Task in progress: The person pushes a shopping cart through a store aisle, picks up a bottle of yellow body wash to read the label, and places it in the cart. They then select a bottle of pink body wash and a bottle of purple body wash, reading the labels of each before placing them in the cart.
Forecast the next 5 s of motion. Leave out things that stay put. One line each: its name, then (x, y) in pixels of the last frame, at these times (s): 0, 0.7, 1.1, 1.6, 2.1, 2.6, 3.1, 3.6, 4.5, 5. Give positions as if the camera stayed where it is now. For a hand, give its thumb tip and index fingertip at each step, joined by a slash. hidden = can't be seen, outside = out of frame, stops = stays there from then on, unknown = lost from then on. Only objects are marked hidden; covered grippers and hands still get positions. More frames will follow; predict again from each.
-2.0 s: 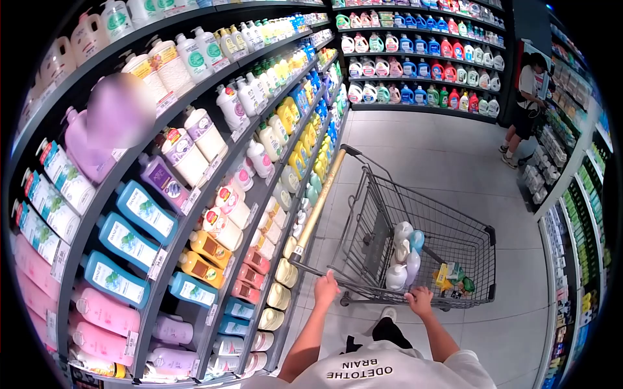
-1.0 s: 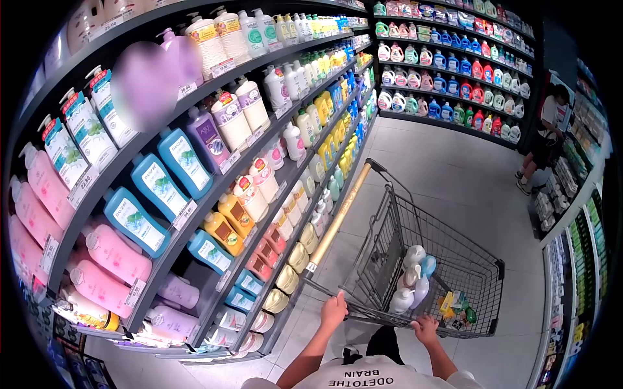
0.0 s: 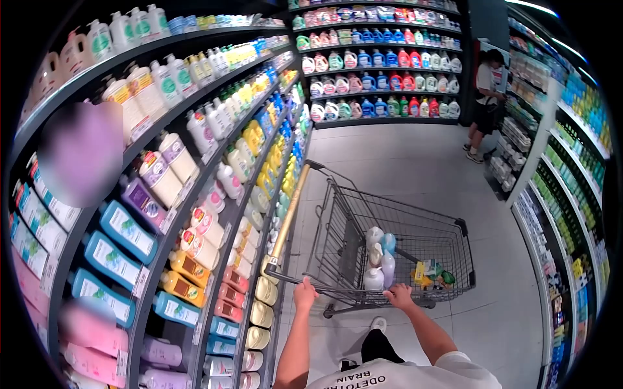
gray shopping cart with yellow handle: (375, 245) (371, 240) (358, 264) (352, 290) (352, 293) (350, 285) (349, 272) (348, 266) (339, 262) (342, 278)
left hand: (305, 278)/(314, 291) (308, 272)/(317, 286) (308, 300)/(318, 314) (306, 327)/(313, 339) (302, 326)/(309, 337) (306, 317)/(313, 329) (304, 304)/(312, 314) (290, 289)/(301, 301) (282, 275)/(293, 288) (278, 290)/(291, 302)
right hand: (383, 293)/(389, 294) (384, 284)/(390, 286) (388, 305)/(394, 304) (390, 331)/(395, 328) (386, 334)/(390, 332) (389, 319)/(397, 320) (387, 310)/(393, 311) (374, 303)/(381, 305) (363, 294)/(371, 296) (364, 304)/(372, 304)

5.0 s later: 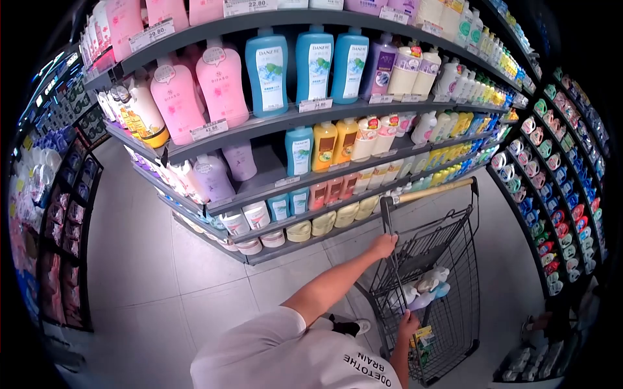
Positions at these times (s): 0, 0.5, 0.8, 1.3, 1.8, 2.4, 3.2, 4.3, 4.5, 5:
gray shopping cart with yellow handle: (428, 279) (412, 282) (409, 284) (408, 284) (405, 286) (389, 301) (346, 342) (235, 244) stops
left hand: (397, 234)/(389, 250) (382, 237)/(375, 254) (382, 237)/(374, 254) (382, 238)/(375, 252) (380, 240)/(374, 256) (367, 254)/(360, 268) (311, 294)/(306, 308) (184, 227)/(185, 233) (159, 204)/(161, 209) (121, 151)/(120, 143)
right hand: (407, 309)/(405, 315) (399, 313)/(398, 319) (399, 313)/(399, 320) (399, 313)/(399, 320) (399, 315)/(400, 321) (389, 325)/(389, 332) (349, 357)/(353, 360) (344, 260)/(352, 259) (219, 168)/(225, 163) (135, 141)/(143, 113)

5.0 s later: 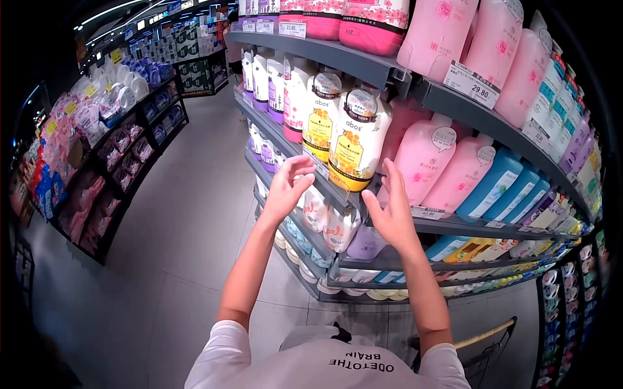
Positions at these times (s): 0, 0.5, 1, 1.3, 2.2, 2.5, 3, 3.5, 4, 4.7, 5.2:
white and yellow body wash pump bottle: (356, 142) (356, 142) (359, 143) (336, 161) (416, 270) (435, 302) (434, 302) stops
left hand: (313, 178)/(309, 160) (359, 160)/(334, 118) (362, 170)/(337, 124) (346, 184)/(341, 152) (416, 306)/(408, 243) (419, 333)/(426, 295) (403, 341)/(424, 319) (405, 343)/(422, 314) stops
right hand: (366, 193)/(389, 161) (349, 127)/(371, 113) (347, 140)/(377, 117) (333, 181)/(356, 136) (425, 284)/(446, 236) (470, 295)/(472, 274) (467, 293)/(461, 279) (469, 290)/(458, 274) (473, 291)/(462, 275) (472, 291)/(462, 275) (469, 294)/(461, 279)

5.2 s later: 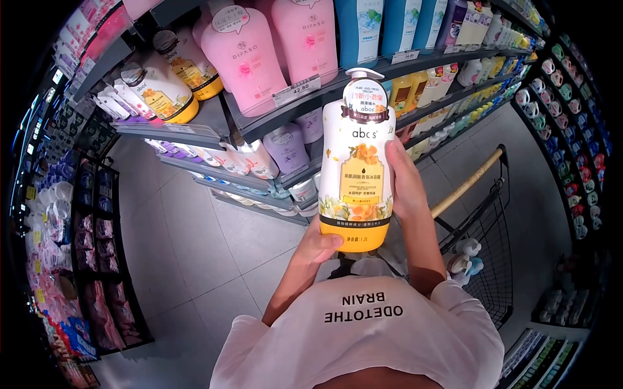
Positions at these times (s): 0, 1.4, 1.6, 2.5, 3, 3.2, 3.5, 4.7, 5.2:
white and yellow body wash pump bottle: (358, 170) (407, 179) (407, 180) (414, 181) (415, 182) stops
left hand: (342, 239)/(354, 194) (404, 258)/(409, 247) (403, 258)/(409, 250) (405, 259)/(414, 250) stops
right hand: (386, 144)/(371, 131) (447, 172)/(377, 144) (442, 170)/(374, 144) (439, 172)/(380, 140) (441, 172)/(382, 140) (442, 173)/(382, 141) (442, 173)/(382, 141) (446, 174)/(383, 147) (444, 178)/(383, 146)

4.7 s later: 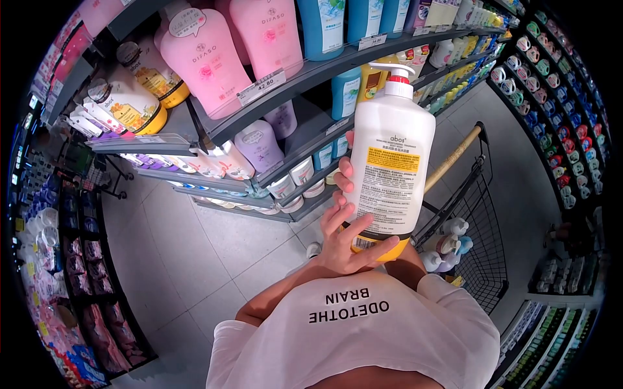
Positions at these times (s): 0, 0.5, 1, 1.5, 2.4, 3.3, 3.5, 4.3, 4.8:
right hand: (422, 155)/(351, 134) (419, 160)/(351, 133) (416, 156)/(352, 133) (417, 157)/(352, 132) (416, 157)/(353, 133) (417, 161)/(354, 140) (417, 160)/(353, 138) (412, 159)/(352, 138) (415, 170)/(362, 143)

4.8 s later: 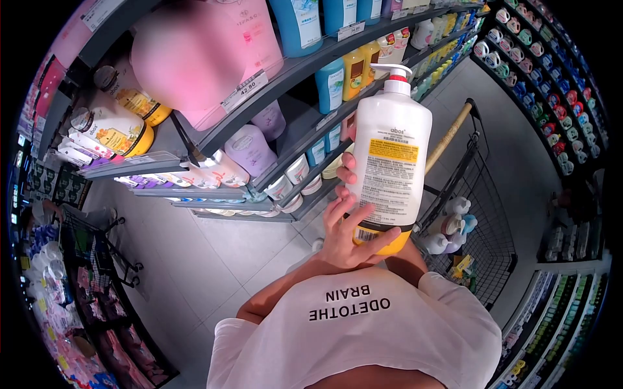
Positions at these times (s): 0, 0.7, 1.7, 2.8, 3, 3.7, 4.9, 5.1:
white and yellow body wash pump bottle: (388, 167) (445, 240) (507, 250) (505, 294) (500, 282) (481, 252) (462, 258) (464, 259)
left hand: (393, 246)/(398, 233) (387, 285)/(416, 277) (491, 270)/(493, 246) (464, 256)/(465, 248) (466, 258)/(467, 249) (480, 256)/(475, 242) (460, 261)/(458, 255) (461, 256)/(457, 251)
right hand: (412, 157)/(354, 135) (468, 248)/(442, 208) (506, 251)/(517, 240) (517, 292)/(517, 302) (509, 280)/(513, 287) (469, 259)/(486, 251) (470, 282)/(474, 278) (473, 273)/(477, 268)

